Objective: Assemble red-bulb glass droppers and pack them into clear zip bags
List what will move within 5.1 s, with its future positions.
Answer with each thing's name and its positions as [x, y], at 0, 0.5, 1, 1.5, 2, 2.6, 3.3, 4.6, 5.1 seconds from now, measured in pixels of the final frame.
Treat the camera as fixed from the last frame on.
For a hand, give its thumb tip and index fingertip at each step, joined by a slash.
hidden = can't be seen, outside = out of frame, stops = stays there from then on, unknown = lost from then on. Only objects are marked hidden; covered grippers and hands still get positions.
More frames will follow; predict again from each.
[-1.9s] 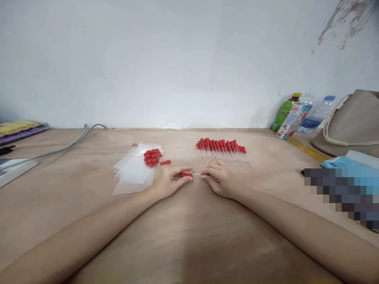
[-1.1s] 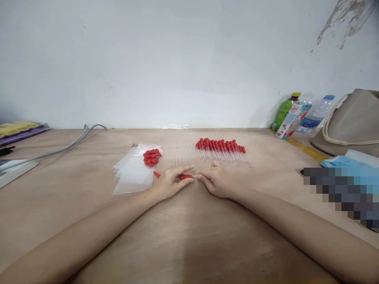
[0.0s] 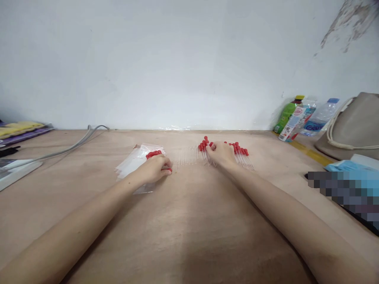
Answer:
red rubber bulb: [169, 169] [180, 167] [185, 174] [185, 174] [183, 170] [179, 170] [185, 171] [188, 178] [186, 177]
clear glass dropper tube: hidden hidden hidden hidden [197, 158] [204, 167] [195, 178] [200, 178] [200, 176]
left hand: [171, 171]/[171, 171] [182, 168]/[181, 168] [188, 177]/[188, 176] [189, 177]/[188, 175] [185, 172]/[189, 166] [184, 172]/[185, 169] [187, 174]/[189, 168] [191, 181]/[194, 179] [191, 180]/[192, 165]
right hand: [209, 147]/[212, 153] [208, 149]/[211, 154] [214, 147]/[218, 154] [206, 149]/[211, 155] [198, 152]/[201, 158] [209, 172]/[212, 178] [202, 180]/[200, 181] [207, 177]/[205, 181] [206, 177]/[205, 180]

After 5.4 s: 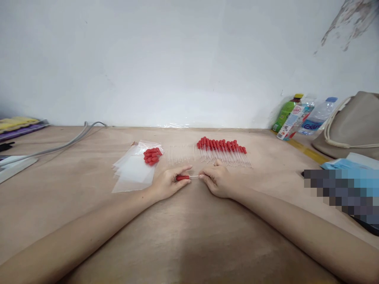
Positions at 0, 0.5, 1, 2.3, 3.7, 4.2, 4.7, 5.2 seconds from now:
red rubber bulb: [183, 177] [183, 177] [184, 175] [196, 144] stops
clear glass dropper tube: [197, 177] [196, 177] [196, 176] [199, 155] hidden hidden hidden hidden
red rubber bulb: hidden hidden hidden hidden [160, 152] [184, 172] [186, 168] [187, 172]
clear glass dropper tube: hidden hidden hidden hidden [206, 166] [204, 168] [201, 169] [200, 173]
left hand: [189, 181]/[192, 166] [189, 180]/[193, 166] [187, 178]/[193, 162] [187, 175]/[193, 173] [159, 149]/[157, 152] [188, 174]/[188, 167] [189, 170]/[190, 169] [190, 174]/[192, 174]
right hand: [202, 176]/[201, 180] [200, 176]/[203, 184] [199, 177]/[201, 185] [194, 153]/[196, 154] [208, 168]/[207, 171] [210, 169]/[208, 170] [207, 172]/[207, 172] [205, 174]/[204, 176]

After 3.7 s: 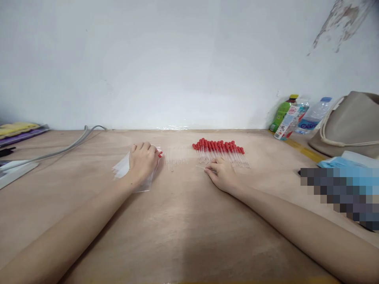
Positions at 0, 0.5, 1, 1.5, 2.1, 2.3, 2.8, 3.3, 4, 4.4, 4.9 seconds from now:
red rubber bulb: [159, 155] [183, 173] [185, 170] [186, 173] [187, 176] [186, 176] [185, 178] [186, 181] [211, 146] [194, 144] [195, 146]
clear glass dropper tube: [204, 167] [203, 169] [199, 170] [198, 174] [198, 175] [198, 175] [199, 178] [198, 181] [212, 158] [196, 155] [195, 157]
left hand: [158, 151]/[156, 154] [187, 175]/[187, 169] [188, 171]/[189, 171] [189, 175]/[191, 175] [190, 179]/[192, 177] [190, 179]/[192, 176] [191, 182]/[194, 169] [192, 184]/[196, 171] [193, 192]/[198, 177] [191, 196]/[199, 177] [191, 196]/[198, 178]
right hand: [207, 169]/[206, 172] [209, 170]/[207, 171] [206, 173]/[205, 173] [204, 175]/[203, 177] [204, 175]/[201, 177] [203, 176]/[201, 177] [203, 177]/[201, 179] [200, 179]/[203, 186] [211, 154]/[214, 161] [197, 148]/[200, 151] [195, 150]/[200, 153]

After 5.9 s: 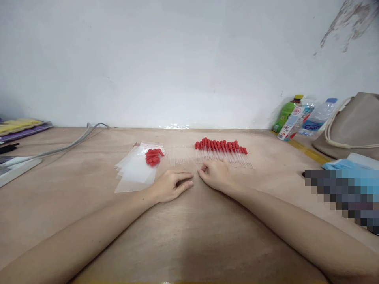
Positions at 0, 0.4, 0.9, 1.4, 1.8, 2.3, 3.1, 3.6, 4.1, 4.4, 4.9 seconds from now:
red rubber bulb: hidden hidden [163, 152] [183, 168] [184, 169] [186, 172] [184, 172] [185, 177] [184, 179] [187, 176] [189, 178]
clear glass dropper tube: [198, 166] [201, 169] [200, 168] [201, 166] [199, 169] [199, 173] [199, 172] [199, 177] [197, 178] [199, 176] [200, 178]
left hand: [192, 183]/[196, 177] [162, 154]/[167, 153] [161, 153]/[164, 153] [187, 172]/[186, 169] [187, 172]/[187, 169] [188, 174]/[191, 175] [190, 175]/[191, 165] [191, 182]/[194, 165] [191, 183]/[196, 167] [192, 181]/[194, 174] [192, 182]/[193, 178]
right hand: [201, 169]/[204, 174] [206, 175]/[206, 169] [207, 171]/[206, 174] [211, 168]/[208, 168] [209, 173]/[204, 172] [206, 173]/[205, 175] [205, 174]/[203, 174] [205, 177]/[202, 179] [200, 177]/[202, 185] [203, 177]/[202, 179] [204, 178]/[202, 179]

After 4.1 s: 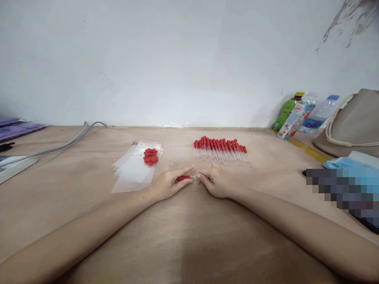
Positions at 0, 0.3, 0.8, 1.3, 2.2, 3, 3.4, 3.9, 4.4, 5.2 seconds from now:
red rubber bulb: [183, 178] [185, 175] [188, 177] [189, 175] [197, 143] hidden hidden hidden hidden hidden
clear glass dropper tube: [196, 177] [198, 175] [199, 178] [201, 176] [197, 155] hidden hidden hidden hidden hidden
red rubber bulb: hidden hidden hidden hidden hidden hidden hidden [154, 152] [163, 150] [186, 168]
clear glass dropper tube: hidden hidden hidden hidden hidden [185, 157] [202, 157] [209, 164] [208, 164] [199, 165]
left hand: [190, 182]/[195, 166] [191, 180]/[193, 173] [191, 181]/[192, 177] [190, 179]/[191, 172] [191, 193]/[199, 175] [191, 193]/[198, 174] [187, 176]/[190, 169] [148, 151]/[150, 154] [161, 149]/[166, 146] [187, 170]/[190, 167]
right hand: [199, 176]/[201, 185] [202, 176]/[201, 179] [203, 177]/[201, 178] [204, 176]/[205, 178] [198, 146]/[204, 151] [186, 153]/[189, 155] [206, 156]/[208, 158] [215, 166]/[215, 168] [215, 168]/[209, 165] [207, 169]/[201, 166]

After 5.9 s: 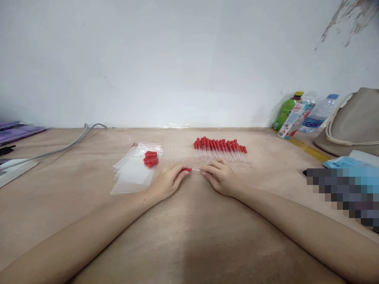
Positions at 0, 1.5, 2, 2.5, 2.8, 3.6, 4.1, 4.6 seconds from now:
red rubber bulb: [187, 170] [186, 173] [185, 176] [186, 179] [186, 180] [191, 142] stops
clear glass dropper tube: [200, 170] [199, 173] [198, 176] [198, 179] [198, 179] [193, 154] stops
left hand: [188, 172]/[191, 171] [190, 176]/[194, 173] [191, 180]/[194, 161] [192, 182]/[196, 164] [192, 182]/[197, 166] [189, 201]/[197, 176] [189, 201]/[196, 175] unknown
right hand: [206, 173]/[199, 171] [203, 175]/[200, 174] [203, 176]/[201, 178] [200, 178]/[203, 184] [198, 179]/[201, 185] [193, 149]/[195, 153] [190, 149]/[195, 152] [187, 152]/[189, 154]

